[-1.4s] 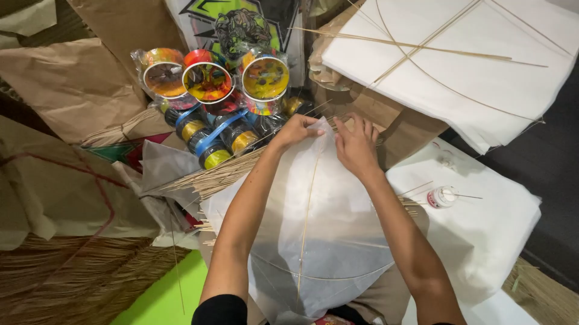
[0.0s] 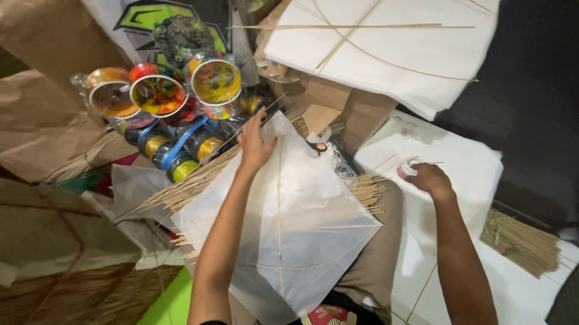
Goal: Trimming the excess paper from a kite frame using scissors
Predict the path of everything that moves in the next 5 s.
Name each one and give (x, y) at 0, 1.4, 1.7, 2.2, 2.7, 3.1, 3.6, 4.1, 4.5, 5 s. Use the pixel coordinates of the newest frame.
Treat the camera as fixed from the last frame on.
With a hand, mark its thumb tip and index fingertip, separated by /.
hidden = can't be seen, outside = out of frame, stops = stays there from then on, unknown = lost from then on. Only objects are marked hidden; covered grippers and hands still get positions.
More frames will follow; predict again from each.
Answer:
left hand: (277, 137)/(265, 109) (313, 159)/(315, 158) (312, 157)/(315, 156) (311, 156)/(314, 155) (311, 156)/(313, 156) (307, 153)/(313, 148) (304, 152)/(308, 147) stops
right hand: (405, 177)/(412, 169) (324, 177)/(324, 160) (321, 177)/(320, 164) (319, 174)/(319, 162) (316, 171)/(317, 159) (318, 166)/(323, 139) (311, 160)/(319, 133) (318, 161)/(318, 137) (317, 166)/(316, 139) (325, 171)/(320, 143)

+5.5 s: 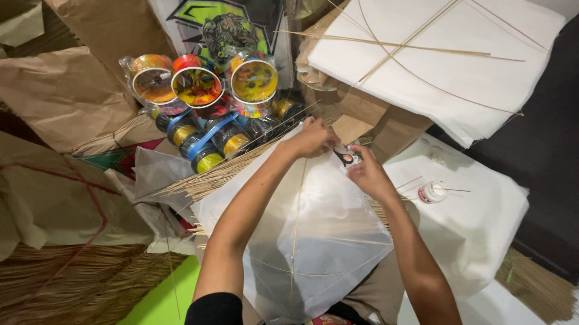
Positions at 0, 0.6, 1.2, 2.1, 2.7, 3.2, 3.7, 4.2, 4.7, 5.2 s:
left hand: (329, 153)/(336, 148) (324, 130)/(317, 110) (314, 136)/(312, 134) (313, 136)/(313, 134) stops
right hand: (350, 174)/(352, 149) (331, 155)/(335, 137) (321, 149)/(321, 138) (321, 156)/(325, 150) (319, 154)/(321, 143) (321, 152)/(325, 146) (315, 151)/(317, 137) (324, 139)/(332, 128) (329, 154)/(333, 133) (330, 155)/(333, 137)

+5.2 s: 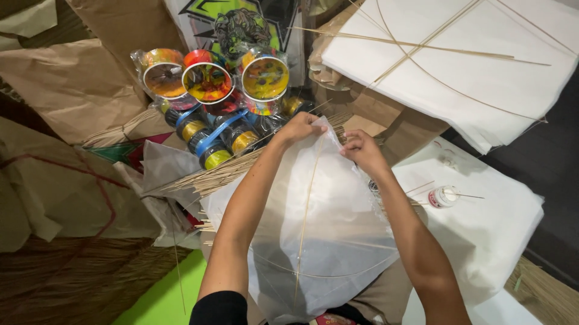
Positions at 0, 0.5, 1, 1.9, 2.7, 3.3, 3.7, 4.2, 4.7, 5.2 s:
white paper kite with bamboo frame: (303, 225) (304, 223) (304, 221) (305, 225) (304, 224) (304, 224) (306, 222) (307, 222) (310, 221) (313, 219)
left hand: (323, 130)/(324, 129) (319, 130)/(321, 128) (322, 124)/(322, 111) (340, 149)/(342, 153) (339, 150)/(343, 153) (340, 149)/(342, 149) (338, 148)/(343, 149) (336, 145)/(339, 145) (331, 140)/(332, 140) (321, 138)/(322, 137)
right hand: (341, 154)/(345, 136) (342, 161)/(341, 153) (348, 161)/(344, 158) (349, 163)/(347, 160) (348, 169)/(351, 165) (351, 163)/(352, 148) (350, 160)/(351, 145) (353, 169)/(355, 152) (360, 177)/(361, 158) (361, 175)/(364, 160)

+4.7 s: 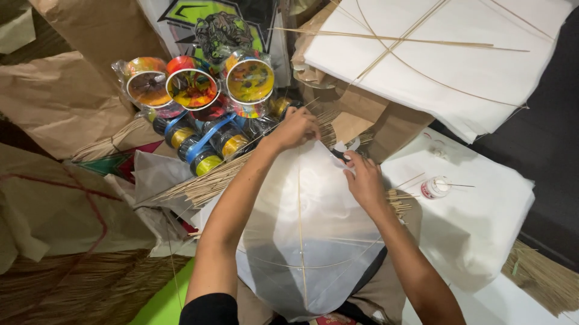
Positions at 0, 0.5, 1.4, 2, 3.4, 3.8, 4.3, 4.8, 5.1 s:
left hand: (315, 140)/(316, 139) (305, 138)/(307, 137) (342, 163)/(344, 161) (344, 159)/(343, 158) (342, 164)/(346, 159) (350, 171)/(350, 167) (350, 172)/(355, 166) (356, 173)/(358, 172) (355, 172)/(358, 171)
right hand: (346, 173)/(346, 154) (348, 172)/(348, 156) (354, 168)/(355, 154) (360, 163)/(359, 152) (358, 171)/(361, 157) (356, 172)/(359, 160) (369, 178)/(371, 163) (375, 189)/(379, 169) (386, 192)/(386, 174)

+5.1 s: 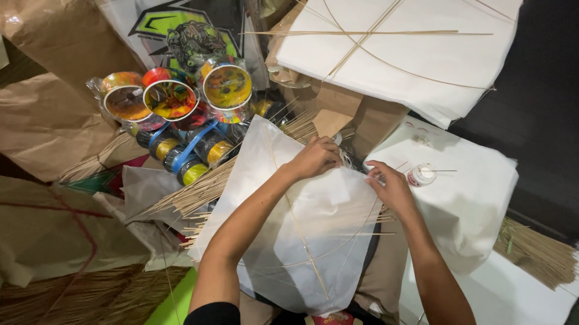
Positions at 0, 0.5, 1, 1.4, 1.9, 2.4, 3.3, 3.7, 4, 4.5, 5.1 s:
left hand: (335, 167)/(339, 165) (351, 179)/(355, 171) (349, 173)/(351, 172) (349, 175)/(353, 174) (369, 186)/(373, 179) (369, 185)/(373, 184) (366, 186)/(371, 184) (366, 189)/(367, 185) (371, 188)/(373, 186) stops
right hand: (368, 183)/(366, 166) (367, 181)/(367, 167) (376, 187)/(377, 172) (379, 187)/(384, 170) (384, 188)/(389, 171) (385, 190)/(387, 178) (377, 192)/(384, 175) (380, 191)/(383, 177) (380, 191)/(385, 177) (385, 192)/(389, 179) (389, 186)/(389, 175)

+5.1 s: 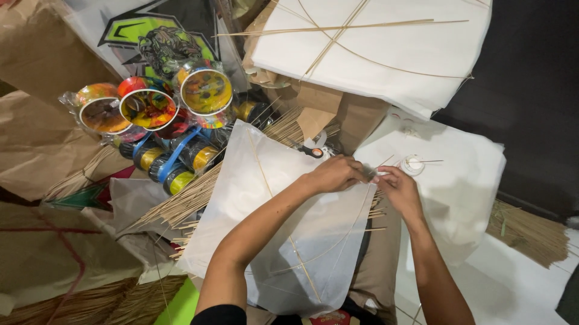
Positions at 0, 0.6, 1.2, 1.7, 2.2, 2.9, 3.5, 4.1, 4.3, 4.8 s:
left hand: (357, 182)/(363, 183) (356, 182)/(364, 183) (355, 182)/(362, 183) (354, 183)/(361, 183) (354, 182)/(362, 184) (351, 183)/(348, 180) stops
right hand: (377, 181)/(376, 170) (373, 189)/(373, 173) (366, 190)/(369, 174) (369, 188)/(371, 175) (370, 184)/(371, 175) (369, 189)/(370, 174) (368, 186)/(370, 172) (371, 187)/(372, 173) (377, 182)/(374, 169) (375, 189)/(375, 173)

